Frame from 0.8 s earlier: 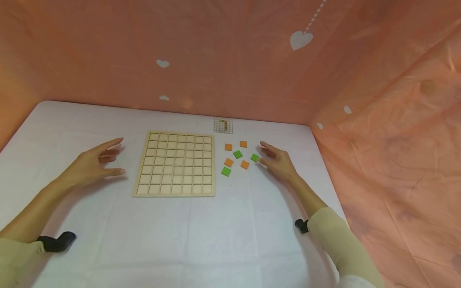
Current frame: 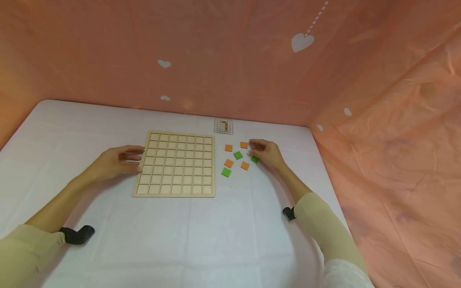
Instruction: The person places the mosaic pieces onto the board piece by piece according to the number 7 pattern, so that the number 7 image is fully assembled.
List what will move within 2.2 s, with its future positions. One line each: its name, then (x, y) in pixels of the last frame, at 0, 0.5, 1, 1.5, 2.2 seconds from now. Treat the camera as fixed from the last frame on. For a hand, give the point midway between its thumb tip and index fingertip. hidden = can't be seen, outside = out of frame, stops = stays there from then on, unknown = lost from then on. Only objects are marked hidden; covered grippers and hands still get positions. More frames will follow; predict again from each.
orange square mosaic tile: (243, 145) (243, 145) (243, 144) (238, 138) (214, 139)
right hand: (246, 146) (241, 144) (239, 143) (234, 139) (210, 140)

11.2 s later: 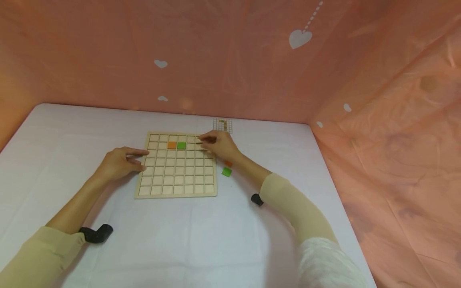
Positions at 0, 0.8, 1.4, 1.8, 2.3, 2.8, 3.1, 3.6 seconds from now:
orange square mosaic tile: hidden (228, 148) (228, 147) (227, 146) (215, 141) (200, 143) (193, 144) (190, 146)
right hand: (197, 142) (223, 145) (225, 147) (224, 146) (211, 141) (196, 143) (189, 144) (187, 145)

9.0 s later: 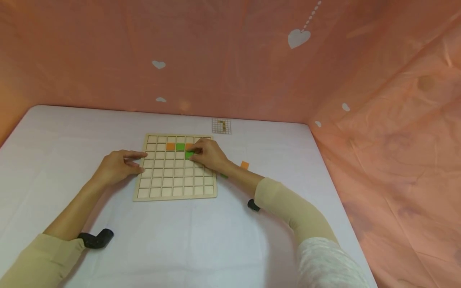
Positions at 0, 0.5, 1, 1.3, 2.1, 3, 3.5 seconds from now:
orange square mosaic tile: (245, 165) (245, 165) hidden hidden (246, 165) (240, 162) (222, 158)
right hand: (185, 155) (191, 153) (213, 152) (226, 156) (242, 165) (237, 162) (219, 158)

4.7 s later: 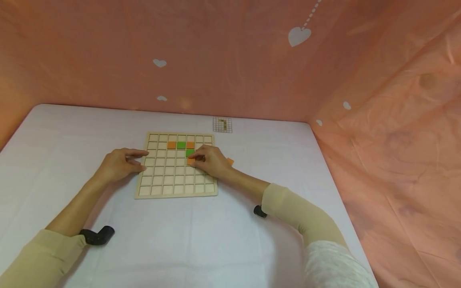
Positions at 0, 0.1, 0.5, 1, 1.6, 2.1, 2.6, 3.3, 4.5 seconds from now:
green square mosaic tile: hidden hidden hidden hidden (226, 171) (226, 171) (226, 171) (213, 167) (190, 167)
right hand: (187, 162) (186, 161) (186, 162) (199, 160) (221, 165) (225, 172) (224, 171) (210, 168) (188, 167)

